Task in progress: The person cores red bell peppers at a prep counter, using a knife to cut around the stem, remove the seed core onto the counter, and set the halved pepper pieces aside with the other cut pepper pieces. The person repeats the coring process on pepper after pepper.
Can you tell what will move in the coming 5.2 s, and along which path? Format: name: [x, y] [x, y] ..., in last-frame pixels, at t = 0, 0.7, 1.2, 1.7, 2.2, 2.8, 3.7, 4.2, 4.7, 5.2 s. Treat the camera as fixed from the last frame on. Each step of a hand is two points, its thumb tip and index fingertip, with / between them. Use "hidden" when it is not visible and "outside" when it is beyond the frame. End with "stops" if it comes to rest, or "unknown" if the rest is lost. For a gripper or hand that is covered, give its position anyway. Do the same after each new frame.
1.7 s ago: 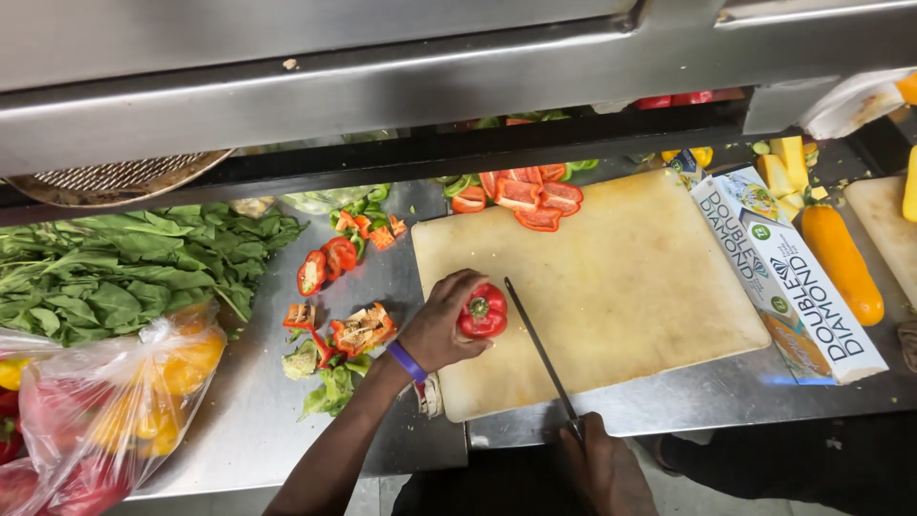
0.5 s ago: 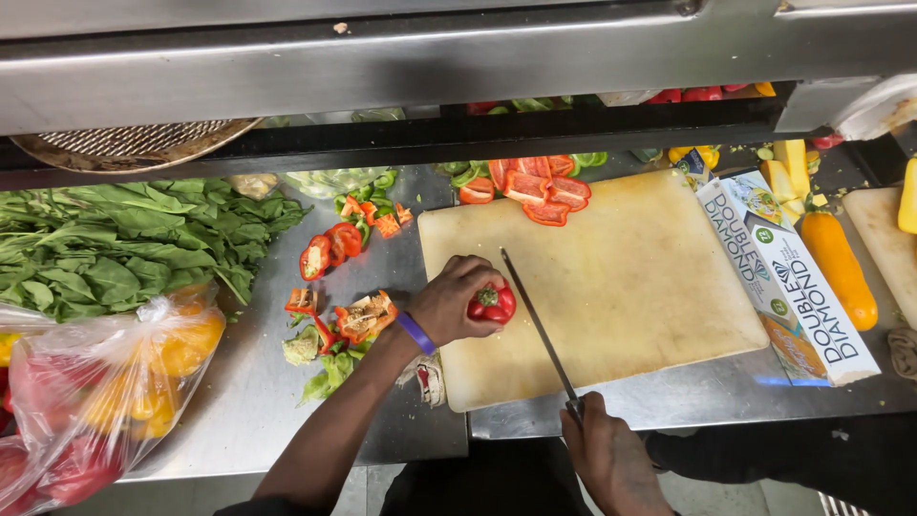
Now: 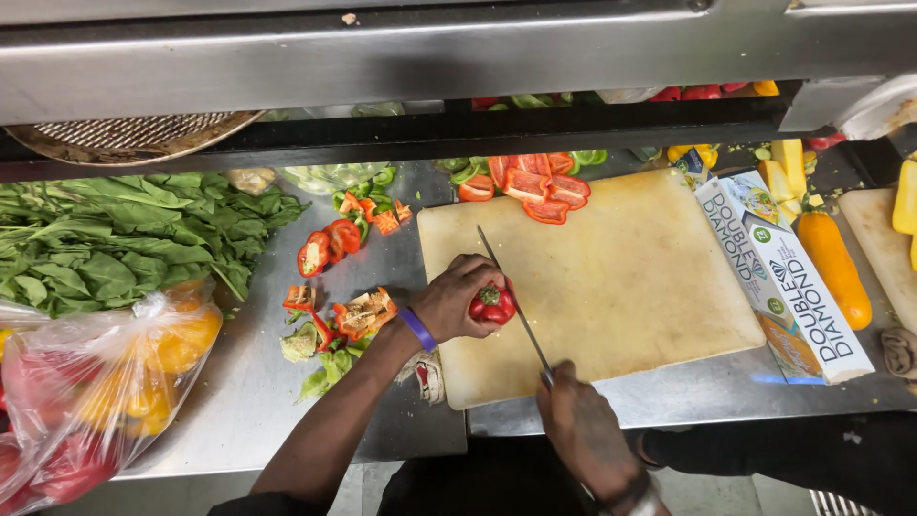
long knife with black handle: [520, 314] [539, 362] [523, 333] [515, 351] [534, 354] [508, 330] [529, 364] [515, 345] [476, 304] [522, 366]
red bell pepper: [491, 301] [482, 289] [479, 296] [483, 294] [476, 302] [476, 304] [462, 307] [466, 302] [465, 306] [422, 299]
left hand: [494, 328]/[499, 287] [486, 312]/[485, 289] [483, 310]/[486, 290] [488, 320]/[486, 297] [489, 335]/[481, 310] [483, 329]/[475, 294] [468, 324]/[471, 289] [470, 318]/[467, 291] [466, 316]/[469, 292] [431, 315]/[422, 275]
right hand: [540, 392]/[566, 361] [554, 430]/[568, 425] [550, 411]/[578, 387] [539, 420]/[535, 400] [556, 429]/[573, 431] [534, 413]/[560, 382] [555, 437]/[575, 413] [550, 424]/[567, 410] [505, 374]/[523, 347] [556, 448]/[570, 437]

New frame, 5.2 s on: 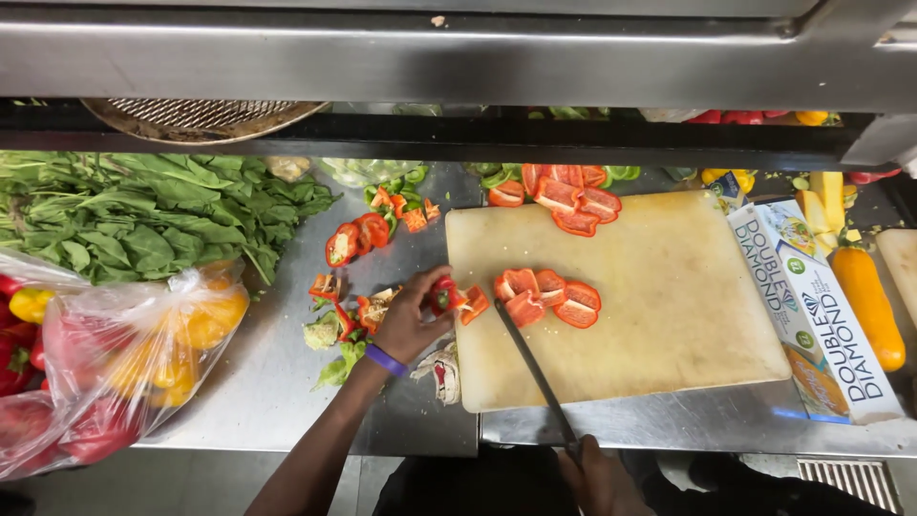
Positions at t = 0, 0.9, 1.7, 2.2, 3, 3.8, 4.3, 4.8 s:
long knife with black handle: [537, 374] [511, 364] [576, 339] [556, 334] [626, 309] [667, 314] [670, 318] [676, 304]
red bell pepper: [446, 297] [457, 320] [428, 260] stops
bunch of red pepper slices: [546, 297] [546, 297] [546, 297] [546, 297] [546, 297] [577, 288] [590, 221] [581, 195]
red pepper core chunk: hidden [481, 310] [500, 287] [488, 316] [509, 311] hidden hidden hidden
left hand: [456, 313]/[450, 273] [461, 342]/[453, 308] [498, 298]/[494, 289] [482, 324]/[476, 285] [490, 300]/[520, 294] [594, 335]/[586, 278] [586, 239]/[588, 218] [566, 283]/[573, 260]
right hand: [565, 461]/[580, 451] [543, 433]/[560, 410] [579, 415]/[591, 422] [567, 408]/[577, 422] [618, 377]/[622, 396] [650, 383]/[649, 402] [652, 383]/[646, 395] [649, 378]/[643, 391]

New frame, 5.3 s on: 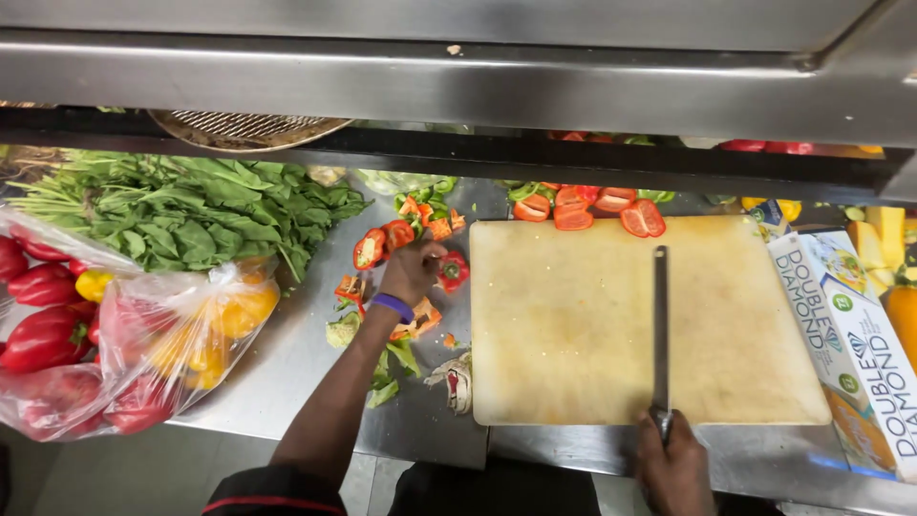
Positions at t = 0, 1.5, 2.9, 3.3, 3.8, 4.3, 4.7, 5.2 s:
long knife with black handle: [661, 341] [572, 392] [572, 390] [568, 397] [564, 403] [582, 410] [577, 395] [631, 387]
red bell pepper: [451, 269] [530, 334] [525, 337] [528, 349] [530, 349] [529, 357] [534, 353] [454, 339]
left hand: [436, 262]/[440, 251] [527, 341]/[530, 321] [520, 367]/[521, 321] [523, 361]/[531, 345] [529, 365]/[528, 348] [529, 378]/[531, 350] [520, 367]/[529, 347] [451, 353]/[455, 325]
right hand: [643, 416]/[647, 429] [593, 481]/[608, 470] [604, 502]/[594, 471] [605, 498]/[608, 469] [590, 493]/[614, 492] [601, 497]/[621, 483] [602, 491]/[617, 491] [631, 476]/[648, 489]

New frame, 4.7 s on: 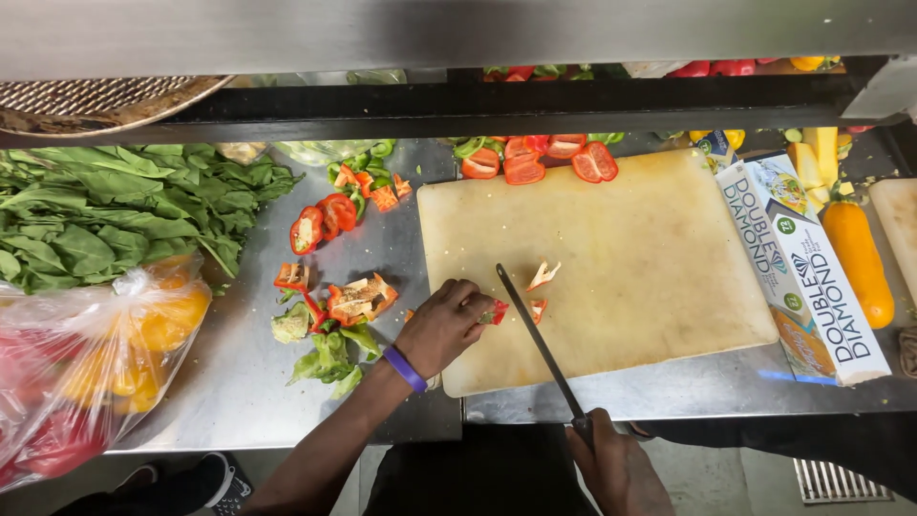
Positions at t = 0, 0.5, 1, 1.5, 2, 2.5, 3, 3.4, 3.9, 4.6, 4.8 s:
long knife with black handle: [542, 347] [592, 331] [612, 318] [530, 330] [513, 328] [542, 339] [598, 332] [588, 337] [587, 347] [561, 378] [595, 354]
red bell pepper: [494, 311] [409, 309] [390, 319] stops
red pepper scrap with white pith: [543, 277] [543, 277] [551, 274] [486, 279] [482, 279] [456, 279] stops
left hand: [481, 329]/[488, 307] [406, 326]/[406, 296] [536, 285]/[536, 269] [472, 270]/[473, 264] [475, 275]/[474, 269] [451, 267]/[444, 267] [519, 315]/[530, 289] [537, 311]/[534, 308] [536, 308]/[531, 306] [501, 327]/[498, 324] [498, 347]/[505, 331]
right hand: [573, 434]/[587, 432] [599, 415]/[615, 425] [607, 396]/[619, 419] [567, 422]/[571, 399] [541, 409]/[558, 383] [570, 421]/[577, 407] [599, 416]/[607, 432] [595, 421]/[601, 437] [594, 430]/[603, 446] [591, 474]/[600, 464] [604, 443]/[617, 443]

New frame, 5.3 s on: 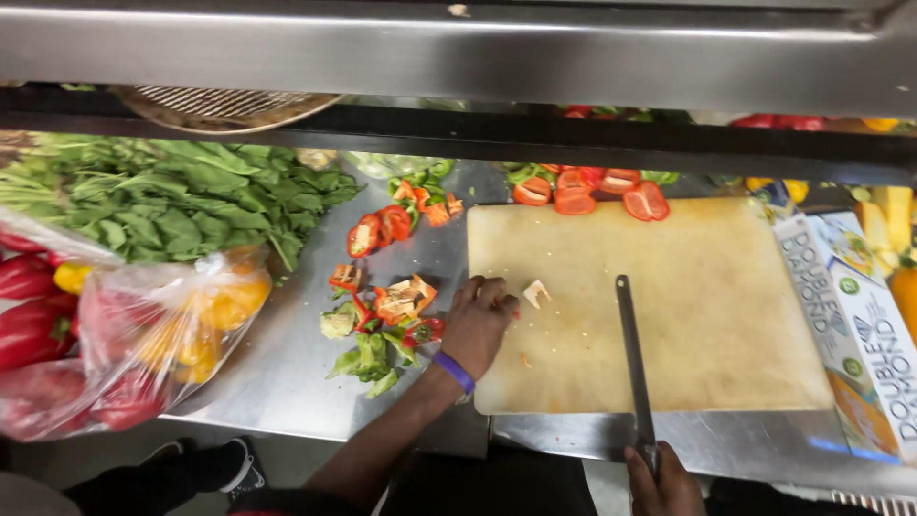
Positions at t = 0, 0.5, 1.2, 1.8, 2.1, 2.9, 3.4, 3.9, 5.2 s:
long knife with black handle: [635, 368] [642, 348] [620, 343] [628, 344] [669, 356] [769, 368] [726, 360] [776, 326] [767, 368]
small red pepper scrap: [513, 314] [458, 205] hidden hidden hidden hidden hidden hidden hidden
left hand: [509, 319]/[516, 309] [444, 210]/[460, 199] [432, 335]/[428, 310] [421, 300]/[392, 272] [566, 291]/[564, 245] [673, 224]/[673, 215] [640, 211]/[630, 192] [858, 194]/[877, 179] [749, 231]/[769, 246]
right hand: [628, 453]/[637, 460] [639, 430]/[647, 430] [621, 426]/[625, 408] [622, 422]/[631, 428] [650, 428]/[650, 447] [749, 442]/[753, 442] outside outside outside

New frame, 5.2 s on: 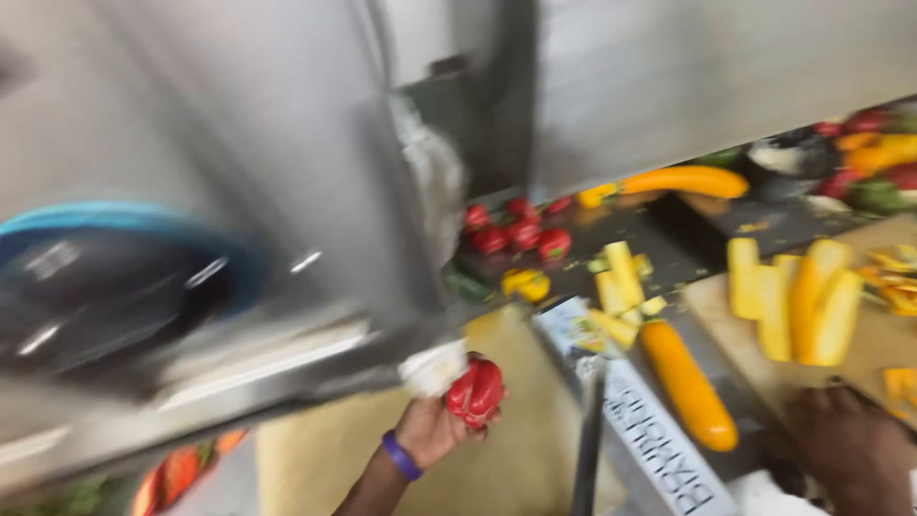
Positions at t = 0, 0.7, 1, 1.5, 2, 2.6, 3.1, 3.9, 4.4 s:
long knife with black handle: [589, 444] [490, 490] outside outside outside outside outside outside outside
small red bell pepper: [474, 391] [399, 514] outside outside outside outside outside outside outside
left hand: [448, 374]/[484, 371] outside/[398, 490] outside/[407, 508] outside/[400, 514] outside outside outside outside outside
right hand: [757, 442]/[763, 425] outside outside outside outside outside outside outside outside

